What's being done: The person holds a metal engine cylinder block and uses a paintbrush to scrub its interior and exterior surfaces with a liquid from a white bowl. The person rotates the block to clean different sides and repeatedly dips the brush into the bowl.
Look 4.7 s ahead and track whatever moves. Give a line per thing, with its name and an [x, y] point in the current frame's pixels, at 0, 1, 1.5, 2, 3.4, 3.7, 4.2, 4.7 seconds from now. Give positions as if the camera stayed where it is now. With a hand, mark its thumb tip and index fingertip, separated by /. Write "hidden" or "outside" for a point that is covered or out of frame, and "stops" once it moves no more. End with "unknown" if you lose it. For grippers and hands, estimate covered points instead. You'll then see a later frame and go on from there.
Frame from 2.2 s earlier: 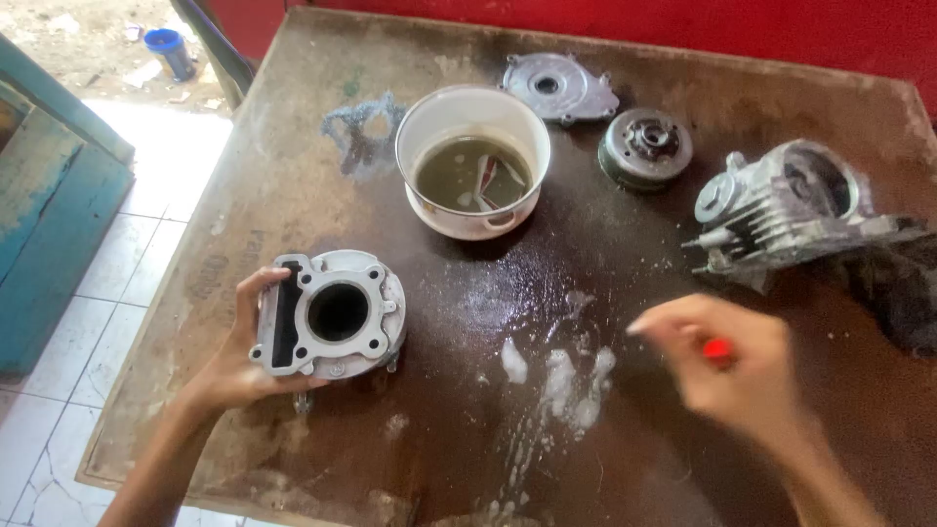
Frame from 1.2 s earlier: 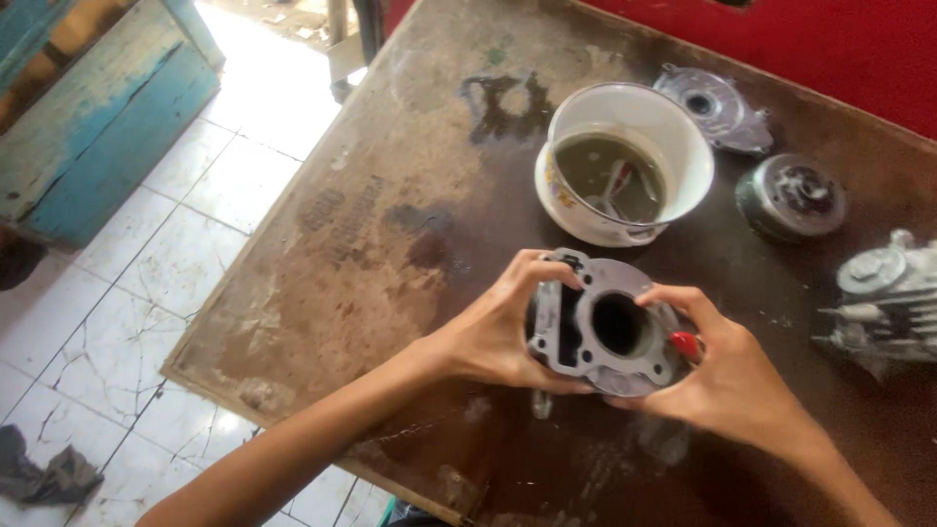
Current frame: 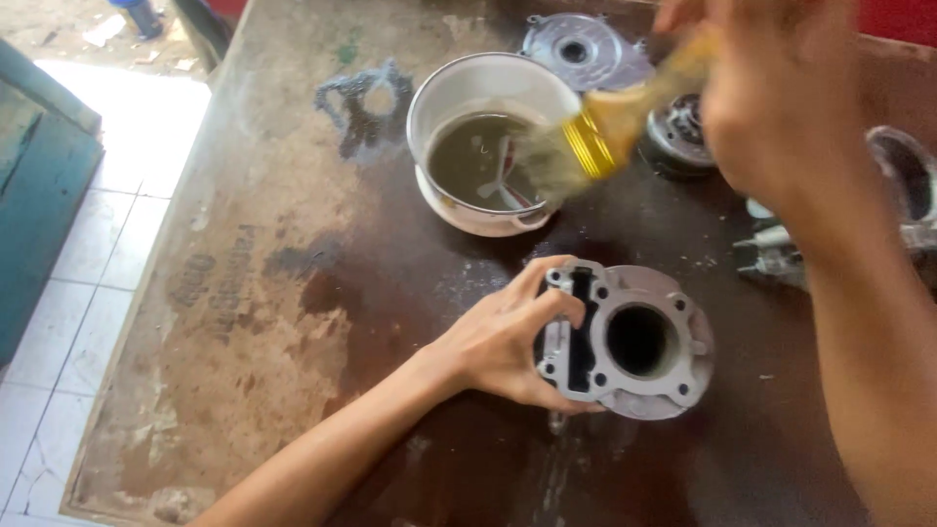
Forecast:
metal engine cylinder block: [625, 341] [612, 318] stops
yellow paintbrush with red tip: [630, 114] [672, 110] [734, 300] [739, 289] [811, 325] [801, 395] [834, 399] [750, 363]
left hand: [583, 409]/[577, 313] [579, 385]/[563, 308] [574, 387]/[560, 269] [577, 391]/[567, 262] stops
right hand: [717, 33]/[684, 43] [687, 90]/[689, 111] [765, 265]/[753, 303] [767, 272]/[754, 300] [851, 306]/[843, 330] [836, 403]/[832, 390] [891, 404]/[869, 392] [779, 338]/[772, 362]

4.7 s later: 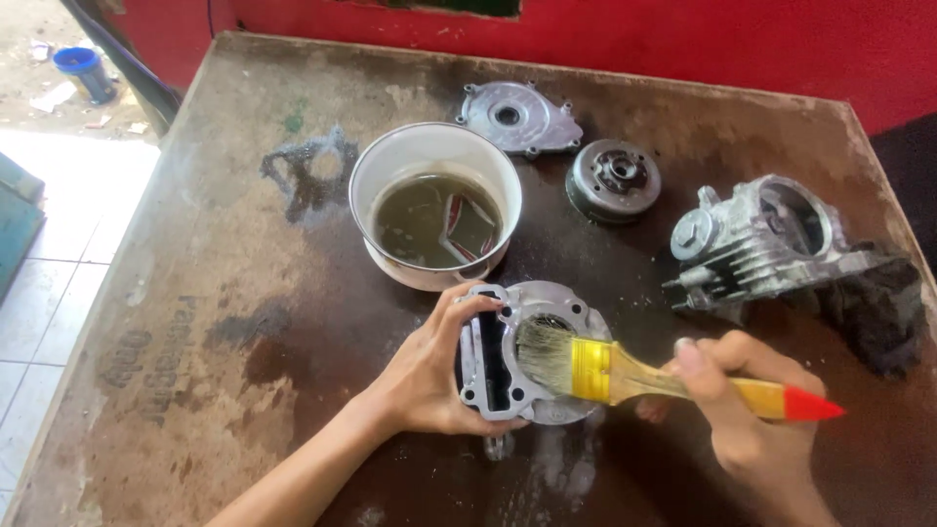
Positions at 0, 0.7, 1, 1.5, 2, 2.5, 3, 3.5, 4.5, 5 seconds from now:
yellow paintbrush with red tip: [662, 382] [602, 307] [595, 303] [600, 353] [626, 413] [724, 414] [736, 389] [723, 394] [624, 355] [619, 317]
left hand: [511, 422]/[494, 298] [507, 431]/[457, 274] [509, 422]/[456, 272] [510, 426]/[460, 282] [510, 423]/[464, 281] [503, 426]/[462, 288] [505, 422]/[469, 282] [505, 423]/[468, 286] [502, 420]/[472, 277] [502, 421]/[463, 280]
right hand: [682, 356]/[680, 379] [620, 277]/[621, 306] [615, 278]/[615, 302] [615, 317]/[615, 346] [648, 385]/[642, 404] [769, 430]/[745, 423] [782, 363]/[768, 402] [768, 367]/[773, 418] [646, 333]/[640, 355] [636, 296]/[627, 319]

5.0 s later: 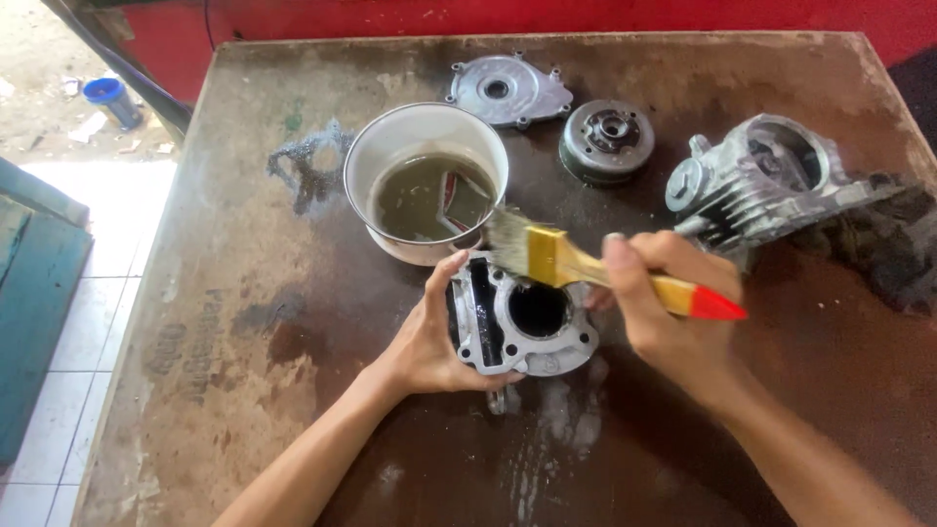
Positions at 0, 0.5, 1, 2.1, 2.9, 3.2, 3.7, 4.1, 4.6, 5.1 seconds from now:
yellow paintbrush with red tip: [600, 271] [598, 302] [608, 262] [589, 271] [603, 265] [595, 268] [572, 305] [608, 282] [610, 319] [664, 326]
right hand: [613, 249]/[610, 273] [601, 264]/[602, 298] [616, 237]/[611, 267] [598, 252]/[594, 279] [616, 233]/[612, 266] [606, 237]/[604, 271] [576, 284]/[580, 308] [611, 248]/[611, 284] [602, 289]/[609, 328] [672, 296]/[674, 329]

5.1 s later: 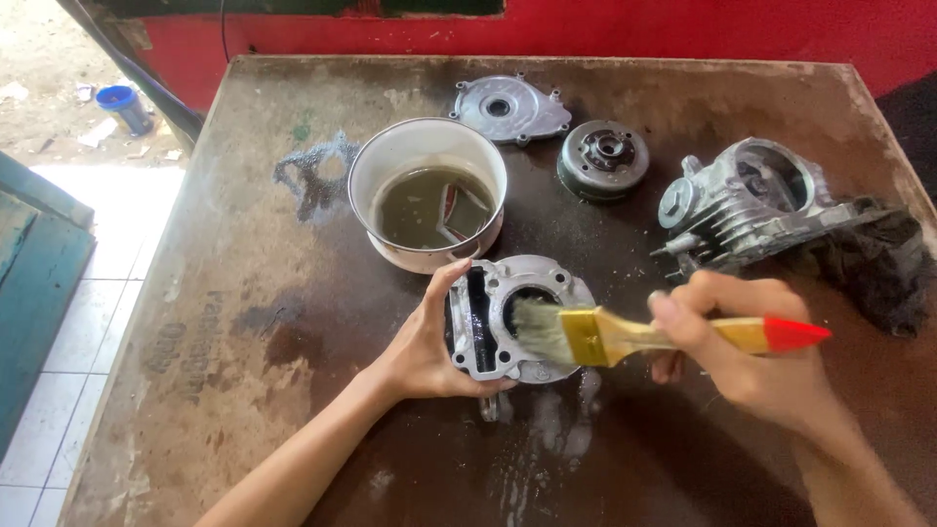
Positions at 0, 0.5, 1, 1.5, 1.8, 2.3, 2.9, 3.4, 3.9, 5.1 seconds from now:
yellow paintbrush with red tip: [656, 335] [688, 315] [678, 300] [677, 305] [677, 305] [679, 298] [681, 300] [689, 311] [672, 318] [696, 306]
right hand: [663, 307]/[665, 339] [695, 283]/[698, 318] [687, 267]/[682, 297] [681, 270]/[680, 308] [681, 268]/[683, 308] [685, 257]/[681, 296] [684, 260]/[689, 305] [698, 258]/[697, 303] [674, 282]/[675, 319] [695, 265]/[696, 307]

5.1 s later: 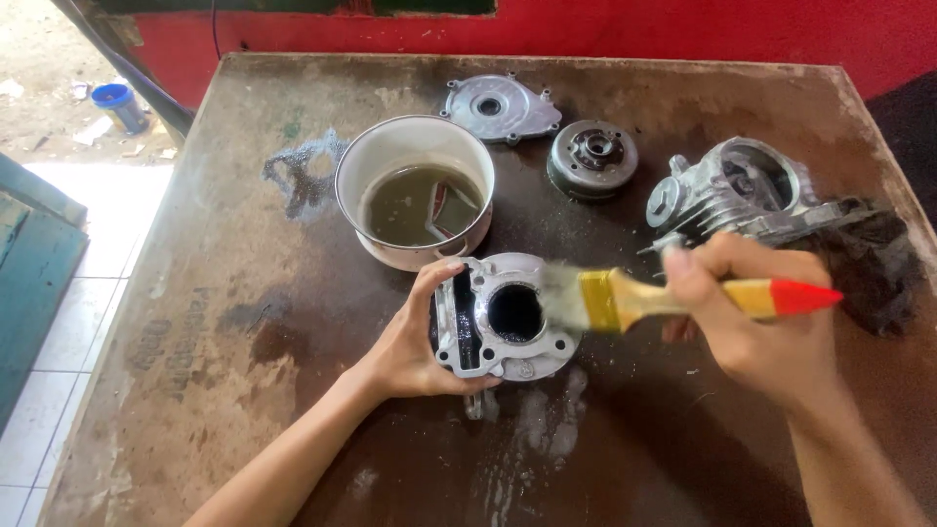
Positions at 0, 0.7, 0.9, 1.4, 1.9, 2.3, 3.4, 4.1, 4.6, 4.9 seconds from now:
yellow paintbrush with red tip: [674, 300] [648, 309] [648, 326] [656, 292] [496, 174] [432, 150] [594, 330] [595, 278] [589, 281] [574, 270]
left hand: [486, 384]/[455, 263] [486, 386]/[457, 271] [486, 384]/[456, 274] [487, 387]/[459, 283] [488, 386]/[464, 281] [486, 385]/[458, 278] [501, 381]/[471, 271] [503, 383]/[454, 248] [522, 380]/[450, 258] [523, 363]/[448, 255]
right hand: [673, 259]/[674, 301] [648, 276]/[651, 312] [645, 291]/[658, 334] [665, 263]/[668, 293] [489, 127]/[493, 157] [420, 121]/[434, 142] [608, 300]/[609, 324] [618, 241]/[617, 271] [588, 264]/[587, 296] [577, 246]/[580, 283]

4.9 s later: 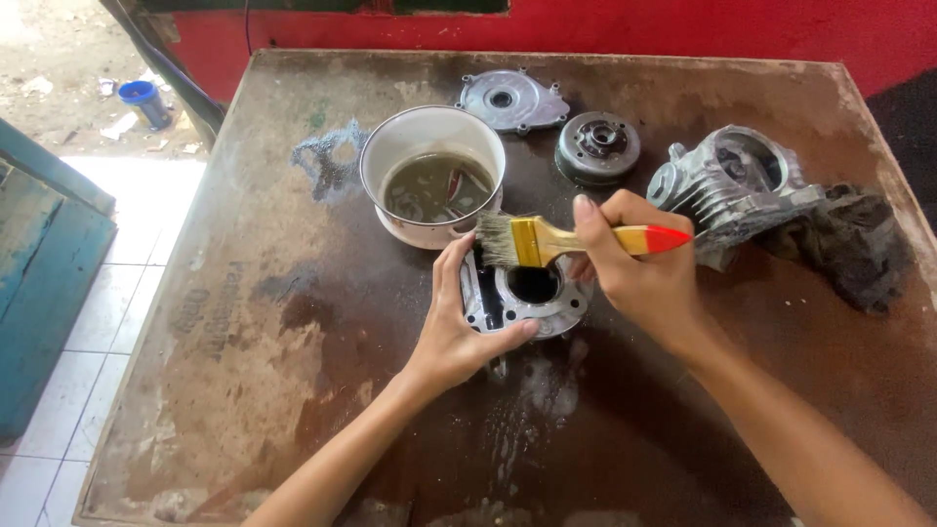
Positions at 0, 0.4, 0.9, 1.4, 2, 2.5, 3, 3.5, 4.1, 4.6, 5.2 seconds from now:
yellow paintbrush with red tip: [577, 242] [572, 251] [566, 277] [581, 281] [648, 322] [659, 315] [670, 301] [685, 293] [669, 288] [630, 308] [660, 327]
left hand: [530, 330]/[462, 232] [526, 335]/[465, 236] [523, 338]/[457, 237] [521, 340]/[462, 235] [523, 347]/[494, 267] [535, 349]/[482, 252] [536, 349]/[487, 275] [538, 359]/[482, 234] [537, 354]/[480, 234] [532, 348]/[486, 273] [530, 358]/[485, 244]
right hand: [580, 219]/[582, 253] [582, 217]/[589, 252] [562, 252]/[574, 285] [590, 246]/[595, 279] [667, 298]/[663, 325] [683, 278]/[682, 308] [693, 273]/[684, 299] [700, 273]/[695, 303] [686, 274]/[684, 302] [645, 283]/[644, 313] [682, 295]/[679, 323]

